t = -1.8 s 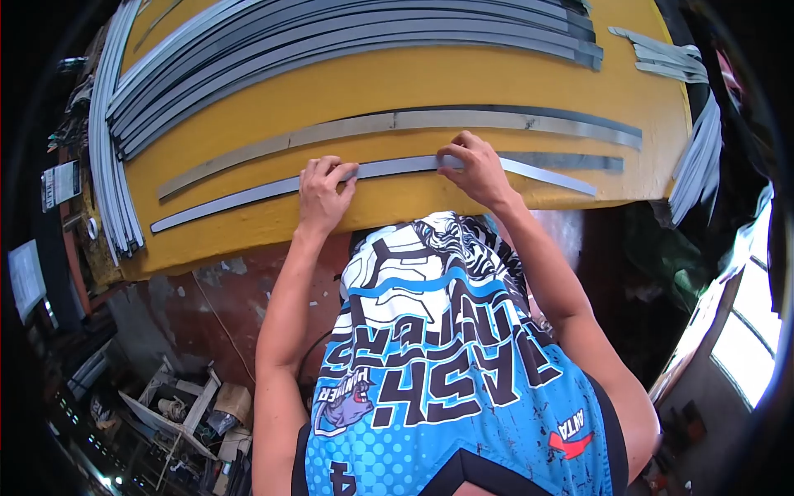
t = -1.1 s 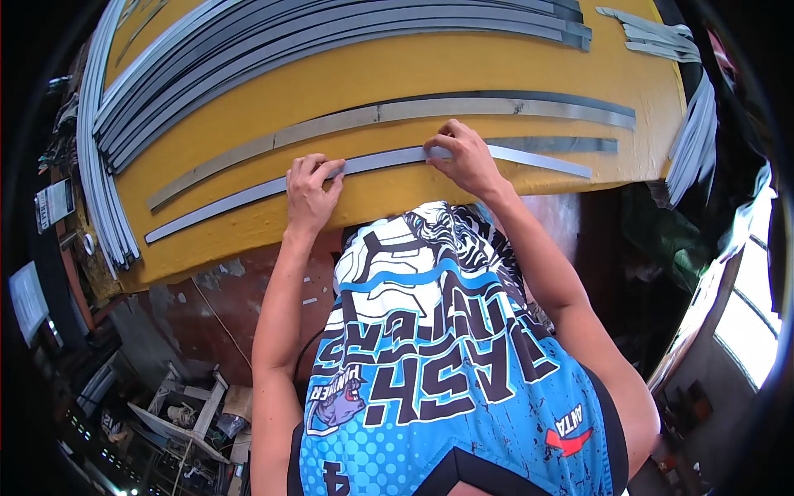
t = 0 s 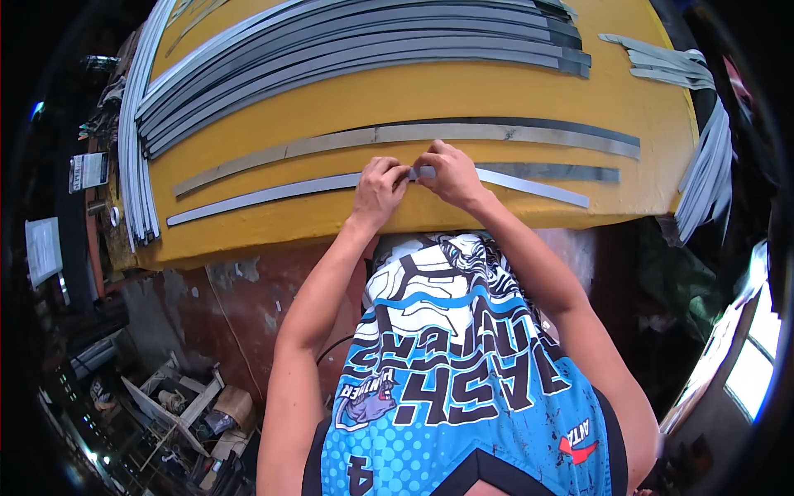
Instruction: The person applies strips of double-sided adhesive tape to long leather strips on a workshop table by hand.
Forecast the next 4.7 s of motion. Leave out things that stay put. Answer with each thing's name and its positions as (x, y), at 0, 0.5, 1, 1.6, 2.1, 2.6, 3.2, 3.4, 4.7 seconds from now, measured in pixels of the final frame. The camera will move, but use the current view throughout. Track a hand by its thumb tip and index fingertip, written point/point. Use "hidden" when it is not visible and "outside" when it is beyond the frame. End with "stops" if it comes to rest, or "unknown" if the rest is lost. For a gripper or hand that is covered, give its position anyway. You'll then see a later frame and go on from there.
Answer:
light grey tape strip: (350, 180) (355, 180) (356, 180) (358, 179) (357, 179) (358, 179) (386, 176) (395, 176) (419, 173)
dark grey leather strip: (355, 181) (359, 181) (358, 182) (359, 181) (358, 181) (359, 182) (398, 177) (407, 177) (425, 176)
left hand: (404, 179)/(406, 169) (405, 180)/(407, 170) (405, 180)/(406, 170) (404, 180)/(406, 168) (403, 180)/(405, 169) (405, 179)/(406, 169) (461, 180)/(462, 165) (470, 180)/(471, 166) (477, 176)/(475, 166)
right hand: (421, 179)/(419, 167) (478, 181)/(483, 171) (478, 178)/(481, 167) (480, 178)/(481, 166) (480, 178)/(480, 166) (481, 178)/(480, 166) (478, 178)/(478, 166) (487, 179)/(489, 166) (543, 179)/(544, 167)

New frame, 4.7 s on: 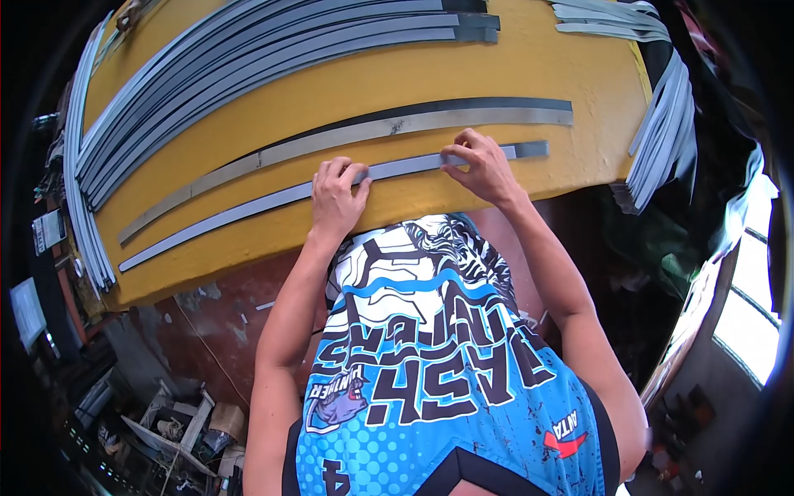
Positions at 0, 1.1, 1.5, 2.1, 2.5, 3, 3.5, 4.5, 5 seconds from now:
dark grey leather strip: (310, 192) (317, 193) (321, 189) (324, 188) (326, 188) (323, 192) (325, 192) (318, 192) (327, 177)
left hand: (367, 180)/(363, 170) (371, 179)/(371, 167) (408, 172)/(408, 161) (416, 170)/(416, 160) (415, 169)/(416, 159) (419, 169)/(417, 158) (467, 162)/(465, 149) (482, 167)/(483, 149) (486, 189)/(472, 146)
right hand: (446, 168)/(446, 155) (446, 168)/(446, 156) (446, 168)/(446, 155) (461, 166)/(459, 145) (481, 163)/(481, 149) (480, 162)/(480, 149) (488, 161)/(485, 139) (518, 153)/(518, 136) (493, 187)/(491, 147)

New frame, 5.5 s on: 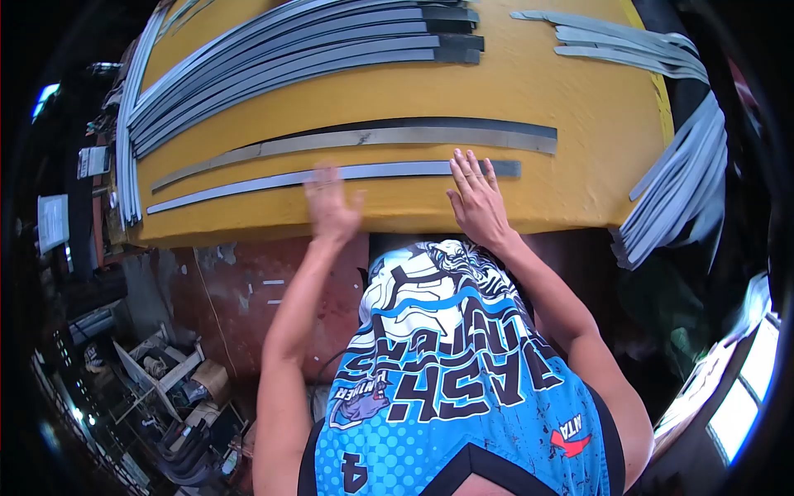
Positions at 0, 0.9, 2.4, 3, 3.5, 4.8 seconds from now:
light grey tape strip: (347, 172) (347, 172) (326, 178) (336, 177) (300, 190) (267, 82)
dark grey leather strip: (360, 172) (360, 172) (336, 179) (347, 177) (309, 191) (276, 82)
left hand: (366, 194)/(343, 162) (235, 208)/(219, 188) (172, 207)/(156, 201) (153, 206)/(151, 211) (157, 208)/(160, 207) (165, 127)/(152, 134)
right hand: (448, 194)/(452, 161) (421, 187)/(452, 163) (480, 170)/(513, 165) (455, 158)/(482, 180) (519, 164)/(522, 169) (407, 127)/(431, 126)

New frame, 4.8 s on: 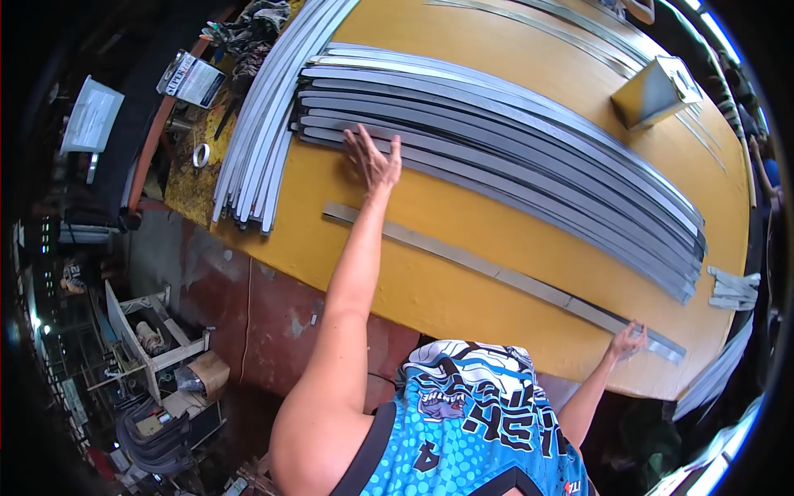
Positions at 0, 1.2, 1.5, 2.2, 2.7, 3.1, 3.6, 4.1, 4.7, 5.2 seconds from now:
tan and black leather strip: (519, 280) (502, 256) (533, 255) (527, 308) (522, 305) (535, 312) (490, 295) (483, 286) (485, 284) (512, 273)
left hand: (398, 137)/(355, 124) (288, 248)/(298, 226) (157, 252)/(173, 218) (262, 219)/(283, 216) (326, 237)/(334, 233) (279, 226)/(306, 215) (332, 234)/(317, 212) (313, 247)/(300, 216) (269, 229)/(284, 211) (312, 215)/(309, 218)
right hand: (635, 320)/(644, 324) (533, 299)/(500, 286) (611, 305)/(598, 288) (669, 369)/(666, 365) (653, 367)/(653, 363) (660, 385)/(665, 368) (661, 372)/(662, 362) (666, 369)/(667, 351) (678, 381)/(672, 377) (688, 361)/(682, 363)

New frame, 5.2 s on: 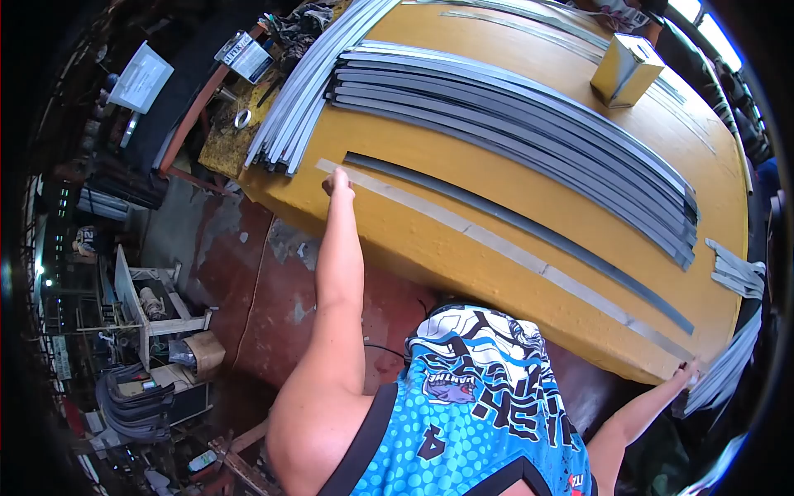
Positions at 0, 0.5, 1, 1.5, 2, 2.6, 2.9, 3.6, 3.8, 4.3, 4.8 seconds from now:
tan and black leather strip: (515, 253) (524, 268) (539, 275) (584, 315) stops
light grey tape strip: hidden hidden hidden hidden (752, 290) (753, 284) (754, 290) (762, 303) (755, 307) (737, 313) (713, 288)
left hand: (336, 169)/(332, 174) (406, 204)/(389, 189) (386, 194)/(372, 182) (544, 245)/(545, 230) (707, 279)/(707, 277) (715, 255)/(714, 249) (726, 252)/(724, 248) (741, 303)/(743, 293) (733, 308)/(736, 295) (694, 315)/(696, 309) (661, 250)/(659, 237)
right hand: (699, 352)/(693, 356) (642, 332)/(648, 341) (635, 329)/(647, 334) (697, 326)/(695, 329) (709, 348)/(705, 350) (714, 350)/(704, 351) (713, 350)/(704, 351) (769, 301)/(768, 291) (765, 306)/(764, 298) (767, 308)/(766, 306) unknown

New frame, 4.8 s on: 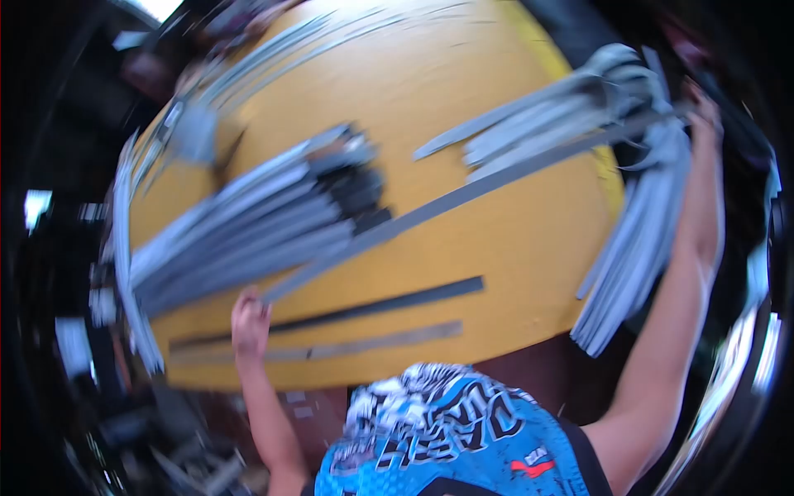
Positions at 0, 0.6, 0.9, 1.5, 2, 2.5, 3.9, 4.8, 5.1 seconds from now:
tan and black leather strip: (310, 353) (310, 353) (310, 353) (310, 353) (310, 353) (310, 353) (277, 338) stops
light grey tape strip: (484, 186) (368, 328) (325, 363) (268, 390) (256, 387) (223, 381) (180, 377) stops
left hand: (255, 304)/(252, 289) (208, 379)/(202, 369) (198, 377)/(198, 377) (175, 361)/(177, 360) (178, 359)/(182, 356) (183, 364)/(184, 363) (166, 360)/(161, 354) stops
right hand: (696, 103)/(692, 95) (680, 199)/(668, 193) (644, 284)/(627, 279) (460, 330)/(467, 326) (420, 352)/(430, 351) (235, 353)/(237, 352) (173, 370)/(170, 363) (173, 364)/(170, 358) (174, 363)/(171, 357)

